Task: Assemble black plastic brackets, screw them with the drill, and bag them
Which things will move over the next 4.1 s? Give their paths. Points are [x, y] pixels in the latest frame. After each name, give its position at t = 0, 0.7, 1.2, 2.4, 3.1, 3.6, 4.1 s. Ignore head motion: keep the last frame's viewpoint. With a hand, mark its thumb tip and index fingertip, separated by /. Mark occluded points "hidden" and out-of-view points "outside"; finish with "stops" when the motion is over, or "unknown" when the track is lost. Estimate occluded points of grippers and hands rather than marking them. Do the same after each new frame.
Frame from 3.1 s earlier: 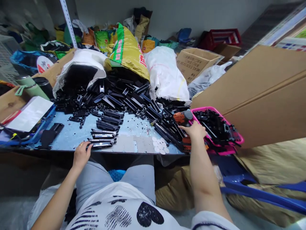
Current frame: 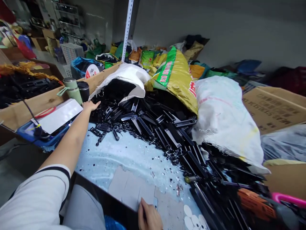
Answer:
black plastic channel bracket: hidden hidden hidden [152, 196] [145, 191] [147, 196] [141, 201]
small black plastic link: hidden hidden [127, 167] [127, 180] [137, 193] hidden hidden
right hand: [143, 205]/[142, 200] [140, 203]/[139, 199] [144, 153]/[144, 147] [155, 205]/[160, 192] [148, 206]/[145, 184] [145, 208]/[150, 185] [187, 186]/[186, 174]

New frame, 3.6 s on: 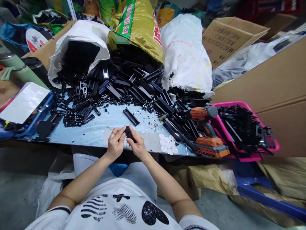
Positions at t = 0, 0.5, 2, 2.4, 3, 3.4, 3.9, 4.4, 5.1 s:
black plastic channel bracket: [129, 133] [130, 141] [128, 135] [127, 136] [128, 134] [117, 130] [117, 130] [120, 136] [132, 135]
long black plastic arm: hidden hidden [137, 144] [137, 144] [138, 141] [141, 136] [139, 138] [137, 139] [141, 141]
left hand: [124, 133]/[127, 126] [124, 140]/[130, 134] [134, 142]/[132, 132] [135, 148]/[132, 135] [133, 145]/[132, 133] [147, 126]/[143, 121] [152, 135]/[150, 127] [138, 144]/[136, 132] [142, 116]/[143, 113]
right hand: [128, 138]/[128, 125] [158, 119]/[157, 112] [141, 147]/[144, 144] [141, 146]/[144, 143] [141, 145]/[146, 141] [141, 139]/[143, 138] [141, 138]/[139, 137] [140, 143]/[144, 139] [143, 144]/[148, 141]

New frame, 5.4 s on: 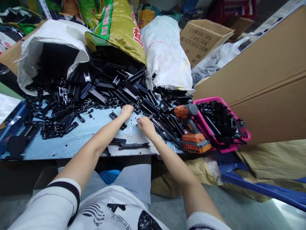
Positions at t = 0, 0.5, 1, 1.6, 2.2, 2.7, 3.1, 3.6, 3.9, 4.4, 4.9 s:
black plastic channel bracket: [118, 141] [118, 141] [111, 143] [112, 142] [110, 142] [105, 142] [117, 143] [109, 147] [112, 145] [110, 150] [114, 193]
long black plastic arm: [134, 146] [134, 146] [134, 146] [134, 146] [134, 146] [134, 146] [129, 146] [122, 151] [132, 144] [122, 151] [127, 198]
left hand: [130, 110]/[132, 110] [97, 132]/[101, 131] [94, 139]/[100, 141] [101, 142]/[106, 138] [111, 150]/[108, 150] [108, 148]/[105, 149] [117, 147]/[116, 139] [111, 141]/[105, 143] [111, 137]/[104, 141] [110, 147]/[102, 148] [99, 203]/[116, 171]
right hand: [137, 123]/[136, 122] [131, 127]/[132, 127] [125, 139]/[123, 140] [125, 147]/[122, 139] [117, 149]/[114, 140] [102, 145]/[99, 139] [128, 149]/[137, 145] [121, 151]/[131, 147] [114, 151]/[119, 137] [121, 157]/[131, 149] [101, 165]/[96, 157]

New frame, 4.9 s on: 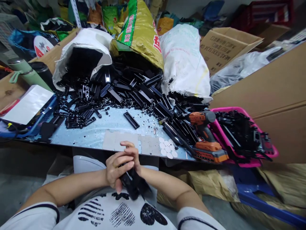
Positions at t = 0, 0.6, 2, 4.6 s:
black plastic channel bracket: [130, 181] [122, 117] stops
black plastic channel bracket: [131, 120] [139, 117] [127, 131] [123, 137]
small black plastic link: hidden hidden [124, 128] [118, 147]
left hand: [120, 185]/[133, 162] [99, 112]/[103, 111] [124, 128]/[126, 122] [122, 138]/[124, 132]
right hand: [120, 155]/[114, 149] [140, 122]/[141, 117] [126, 130]/[127, 120] [207, 81]/[208, 80]

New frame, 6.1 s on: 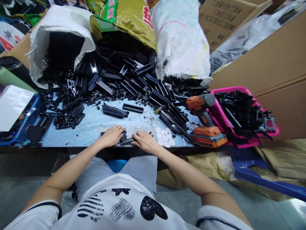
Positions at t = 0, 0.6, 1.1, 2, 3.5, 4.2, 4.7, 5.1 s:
black plastic channel bracket: [115, 134] [114, 135] [122, 134] [122, 134] [123, 133] [122, 176] [116, 131] [116, 112]
long black plastic arm: [130, 141] [129, 136] [135, 139] [140, 138] [136, 138] [136, 183] [123, 134] hidden
black plastic channel bracket: [133, 108] [133, 108] [133, 108] [133, 108] [133, 108] [133, 108] [129, 109] [135, 123]
left hand: [123, 134]/[126, 130] [125, 141]/[121, 133] [102, 98]/[101, 101] [108, 131]/[111, 128] [132, 141]/[131, 132] [112, 164]/[118, 164] [121, 135]/[123, 128] [85, 112]/[82, 110]
right hand: [132, 142]/[135, 138] [131, 137]/[133, 134] [140, 138]/[140, 134] [147, 109]/[147, 106] [135, 140]/[132, 132] [138, 172]/[135, 168] [132, 111]/[131, 105] [131, 121]/[127, 118]

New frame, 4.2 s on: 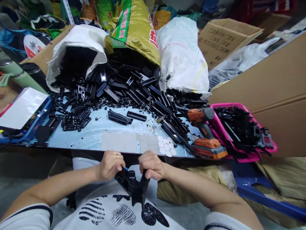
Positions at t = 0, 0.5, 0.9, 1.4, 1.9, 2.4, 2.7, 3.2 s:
black plastic channel bracket: [126, 181] [120, 137] [121, 119] stops
long black plastic arm: [142, 187] [128, 140] hidden hidden hidden hidden hidden hidden
black plastic channel bracket: [137, 116] [133, 116] [139, 130] [133, 130] [132, 139] [133, 134] [127, 131] [132, 141]
small black plastic link: hidden hidden hidden [105, 119] [123, 134] [125, 133] hidden hidden
left hand: [120, 166]/[124, 168] [125, 141]/[127, 134] [92, 116]/[89, 114] [106, 120]/[105, 117] [126, 136]/[126, 133] [127, 134]/[129, 127] [123, 133]/[126, 127] [124, 138]/[131, 136]
right hand: [144, 177]/[140, 173] [136, 119]/[135, 113] [136, 128]/[133, 125] [131, 133]/[129, 125] [131, 130]/[128, 125] [131, 137]/[129, 126] [127, 135]/[126, 125] [169, 89]/[170, 92]

